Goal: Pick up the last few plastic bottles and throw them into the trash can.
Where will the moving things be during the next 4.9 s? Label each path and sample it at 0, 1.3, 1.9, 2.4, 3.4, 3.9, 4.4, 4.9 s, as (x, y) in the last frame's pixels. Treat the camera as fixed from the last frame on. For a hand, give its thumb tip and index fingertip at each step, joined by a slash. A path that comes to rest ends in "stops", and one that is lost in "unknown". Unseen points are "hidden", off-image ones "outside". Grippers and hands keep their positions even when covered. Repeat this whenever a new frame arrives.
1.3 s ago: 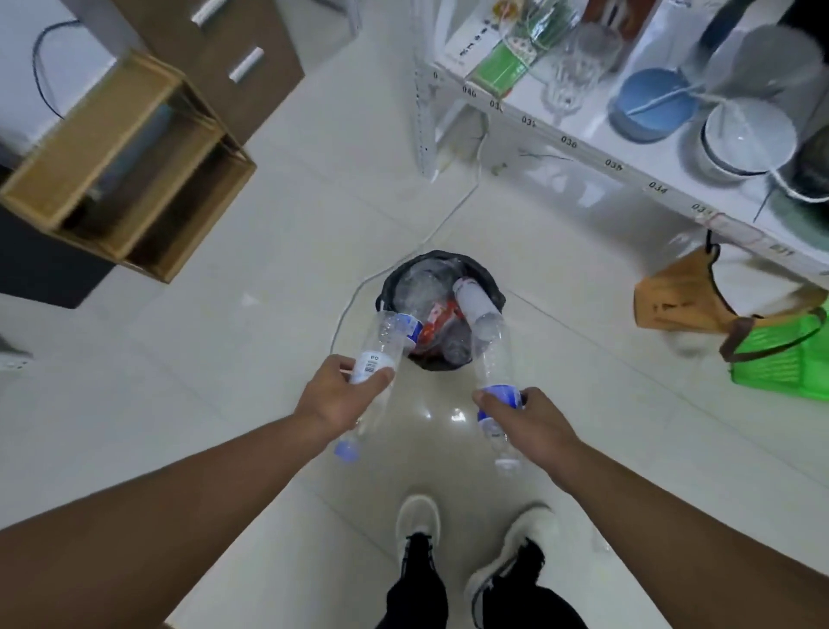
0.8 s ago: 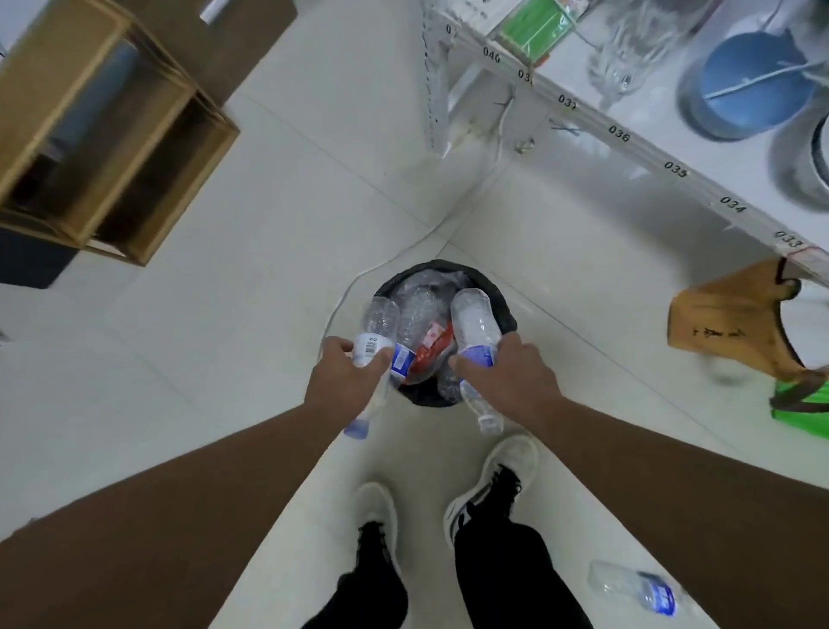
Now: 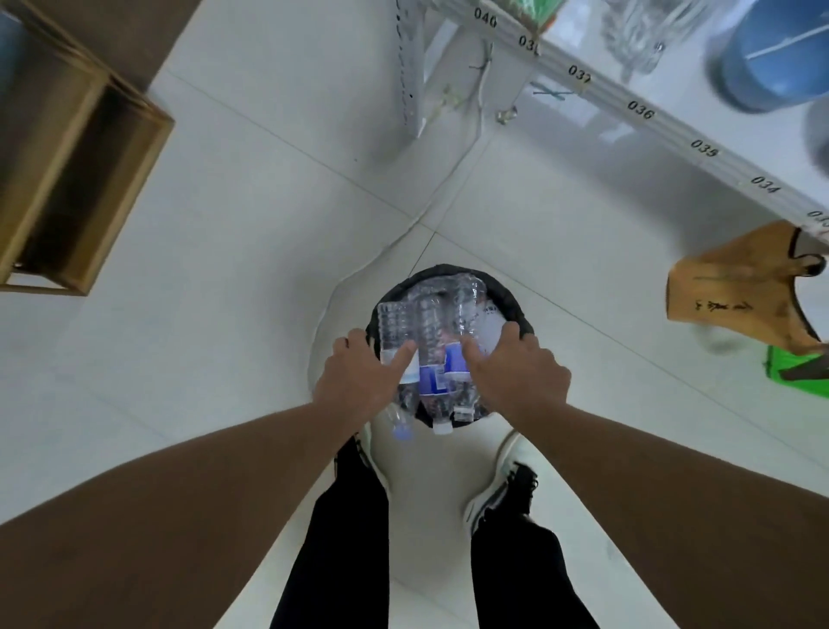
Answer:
clear plastic bottle with blue label and white cap: (659, 553) (659, 553) (659, 553) (659, 553) outside outside (515, 552) (437, 375)
left hand: (414, 340)/(367, 341) outside outside outside/(702, 582) outside outside (334, 564)/(320, 483) (357, 504)/(344, 442)
right hand: (470, 334)/(505, 342) outside outside outside outside outside (575, 618)/outside (435, 422)/(473, 412)

